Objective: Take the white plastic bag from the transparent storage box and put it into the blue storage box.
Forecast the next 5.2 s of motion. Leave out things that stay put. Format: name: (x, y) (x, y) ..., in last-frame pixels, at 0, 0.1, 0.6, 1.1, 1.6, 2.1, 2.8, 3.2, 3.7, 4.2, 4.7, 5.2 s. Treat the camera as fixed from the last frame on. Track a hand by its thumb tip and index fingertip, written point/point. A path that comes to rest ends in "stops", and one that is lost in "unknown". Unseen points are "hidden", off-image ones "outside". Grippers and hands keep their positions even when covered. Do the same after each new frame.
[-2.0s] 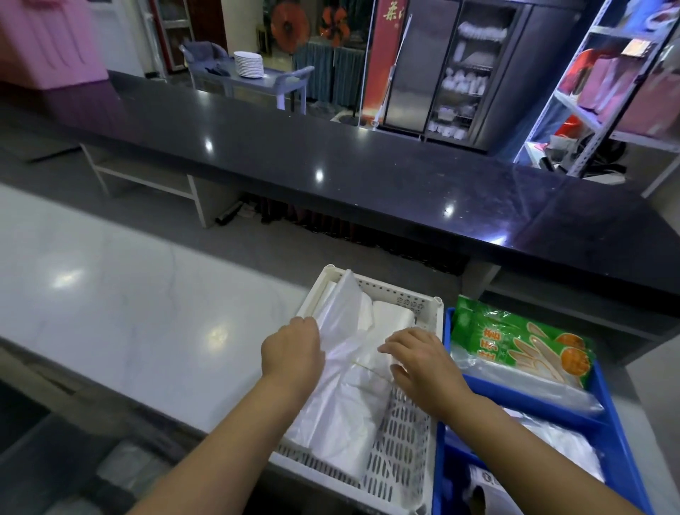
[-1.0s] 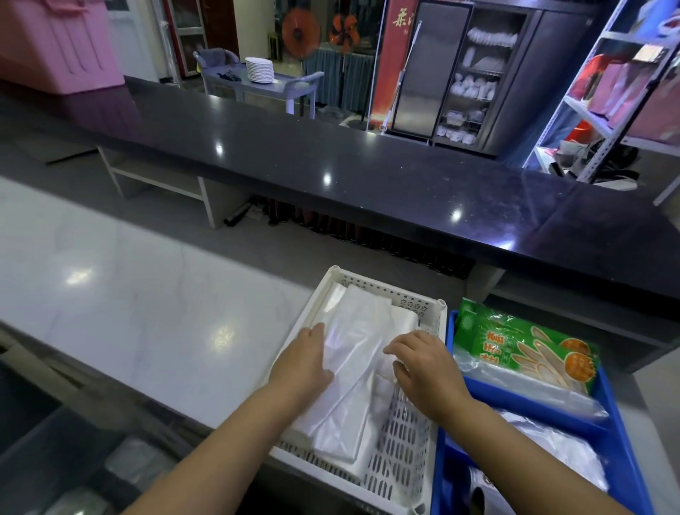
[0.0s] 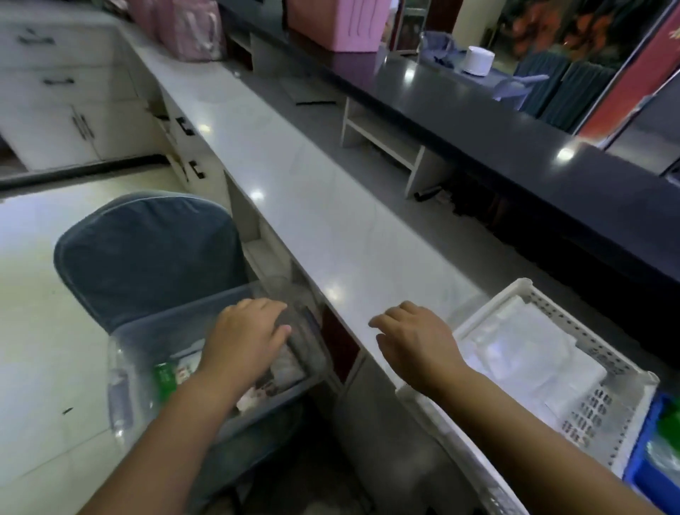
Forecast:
rolled white plastic bag bundle: (214, 399) (214, 399) (214, 399) (214, 399) (204, 410) (163, 341) (171, 341) (170, 338) (161, 317) (232, 284) (458, 401) outside
flat folded plastic bag bundle: (287, 366) (287, 366) (287, 366) (287, 366) (287, 366) (287, 366) (277, 350) (269, 349) (210, 307) (261, 315) (472, 408) outside
left hand: (285, 329)/(284, 309) (228, 331)/(227, 312) (76, 329)/(77, 320) (110, 349)/(112, 346) (128, 380)/(125, 370) (149, 328)/(137, 326) (160, 329)/(158, 328) (155, 323)/(156, 328) (137, 293)/(139, 309) (226, 263)/(238, 273) (506, 370)/(488, 355) outside
right hand: (381, 328)/(371, 325) (329, 321)/(326, 321) (247, 348)/(239, 338) (220, 367)/(215, 369) (204, 393)/(205, 390) (164, 338)/(161, 339) (267, 351)/(272, 341) (263, 342)/(267, 346) (197, 306)/(188, 279) (257, 292)/(258, 280) (494, 410)/(512, 366) outside

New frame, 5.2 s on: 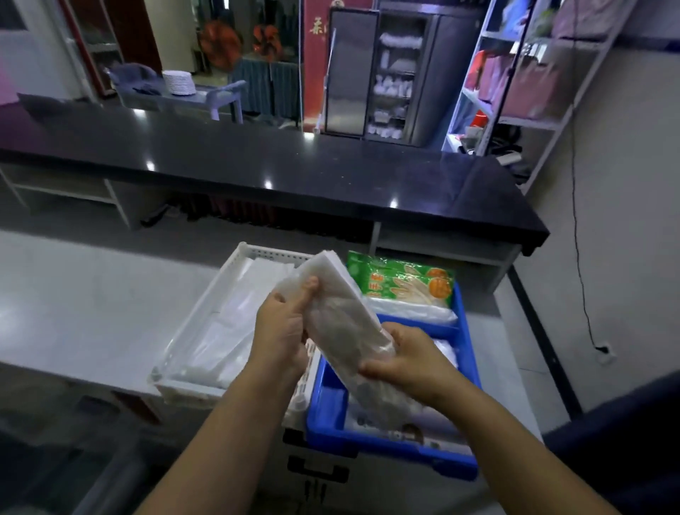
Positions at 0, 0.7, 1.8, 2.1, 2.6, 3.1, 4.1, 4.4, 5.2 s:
rolled white plastic bag bundle: (342, 334) (420, 332) (440, 292) (445, 293) (414, 295) (390, 336) (402, 343) (395, 342) (395, 339)
flat folded plastic bag bundle: (348, 334) (422, 327) (443, 289) (448, 290) (417, 292) (393, 334) (403, 344) (396, 343) (395, 342)
crinkled clear plastic bag pack: (441, 356) (441, 356) (441, 356) (391, 380) (399, 381) (400, 370) (410, 355) (410, 355) hidden
left hand: (321, 281)/(317, 281) (410, 323)/(404, 328) (379, 321)/(381, 308) (390, 358)/(393, 336) (402, 348)/(399, 347) (395, 345)/(391, 344) (382, 339)/(388, 313) (349, 367)/(358, 346) (338, 354)/(348, 347)
right hand: (355, 369)/(362, 348) (433, 318)/(440, 301) (454, 286)/(459, 284) (452, 285)/(456, 283) (423, 291)/(427, 288) (403, 339)/(398, 328) (422, 339)/(417, 320) (428, 351)/(422, 334) (425, 361)/(417, 360)

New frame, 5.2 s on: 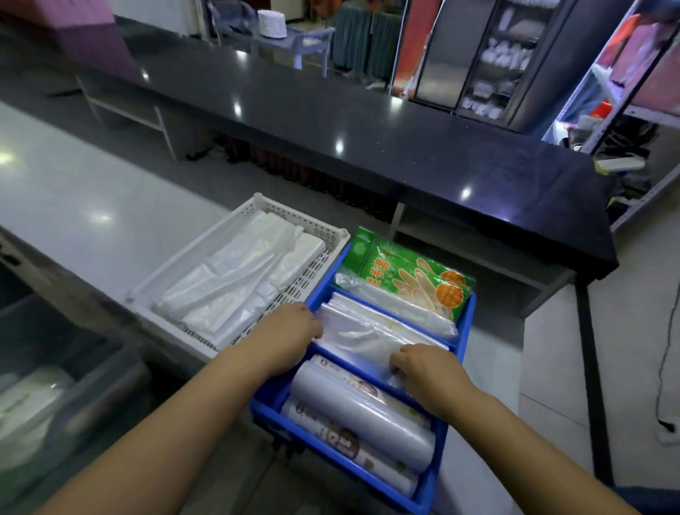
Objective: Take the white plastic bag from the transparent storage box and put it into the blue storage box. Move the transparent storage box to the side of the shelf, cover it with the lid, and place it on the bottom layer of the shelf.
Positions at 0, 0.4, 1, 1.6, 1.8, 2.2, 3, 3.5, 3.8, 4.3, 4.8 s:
transparent storage box: (53, 398) (53, 398) (53, 398) (73, 392) (75, 406) (75, 435) (56, 481) outside outside outside outside
left hand: (300, 334)/(318, 329) (166, 357)/(195, 347) outside outside outside outside outside outside outside outside outside
right hand: (394, 373)/(387, 368) (294, 352)/(293, 353) outside outside (9, 382)/(15, 387) outside/(19, 398) outside outside unknown

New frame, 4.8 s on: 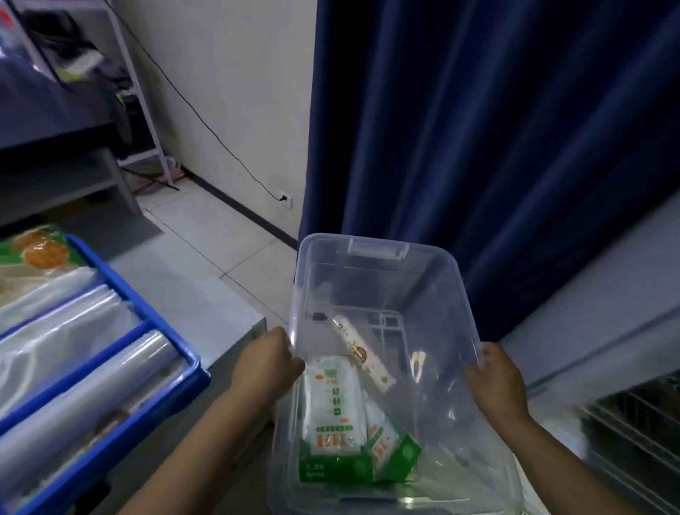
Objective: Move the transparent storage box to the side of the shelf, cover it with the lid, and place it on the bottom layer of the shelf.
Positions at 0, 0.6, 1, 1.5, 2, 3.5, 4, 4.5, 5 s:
transparent storage box: (388, 382) (349, 220) (284, 179) (217, 135) (156, 104) outside outside outside outside
left hand: (295, 355)/(289, 354) (279, 240)/(276, 239) (226, 198)/(220, 197) (168, 157)/(164, 154) (112, 125)/(108, 122) outside outside outside outside
right hand: (467, 366)/(471, 359) (387, 203)/(387, 195) (317, 161)/(317, 154) (250, 121)/(250, 118) (174, 94)/(172, 90) outside outside outside outside

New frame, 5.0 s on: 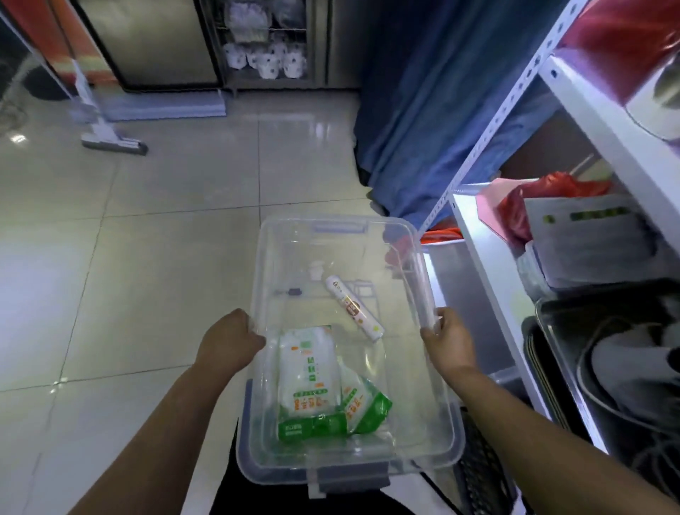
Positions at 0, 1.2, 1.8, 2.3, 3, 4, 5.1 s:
transparent storage box: (346, 350) (355, 312) stops
transparent box lid: (505, 384) (505, 384) (505, 384) (505, 384) (456, 321) (432, 321) (355, 312)
left hand: (258, 337)/(249, 332) (317, 300)/(313, 295) (322, 304)/(319, 290) (386, 302)/(392, 289) (423, 316)/(430, 312) (390, 302)/(384, 296) (312, 343)/(305, 343)
right hand: (424, 329)/(432, 317) (393, 321)/(398, 318) (401, 324)/(405, 320) (469, 361)/(474, 352) (447, 347)/(446, 348) (431, 378)/(438, 389) (388, 358)/(394, 370)

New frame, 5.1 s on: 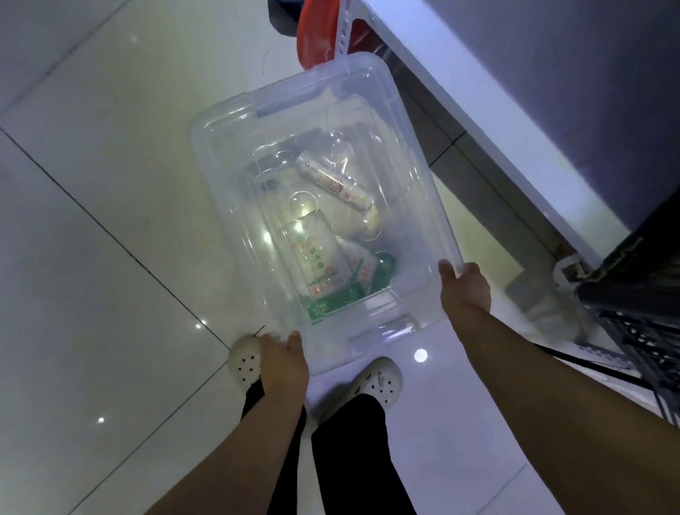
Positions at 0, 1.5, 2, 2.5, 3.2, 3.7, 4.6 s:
transparent storage box: (327, 218) (327, 218) (327, 218) (352, 203) (380, 247) (549, 152) outside
transparent box lid: (327, 210) (363, 230) (371, 237) (348, 226) (361, 251) (401, 187) (475, 157)
left hand: (292, 332)/(280, 336) (281, 119)/(252, 83) (284, 101)/(262, 102) (276, 210)/(240, 173) (275, 264)/(255, 267) (297, 95)/(252, 95) outside
right hand: (444, 260)/(460, 268) (367, 221)/(381, 191) (349, 222)/(355, 189) (458, 199)/(474, 174) (535, 226)/(542, 222) outside outside

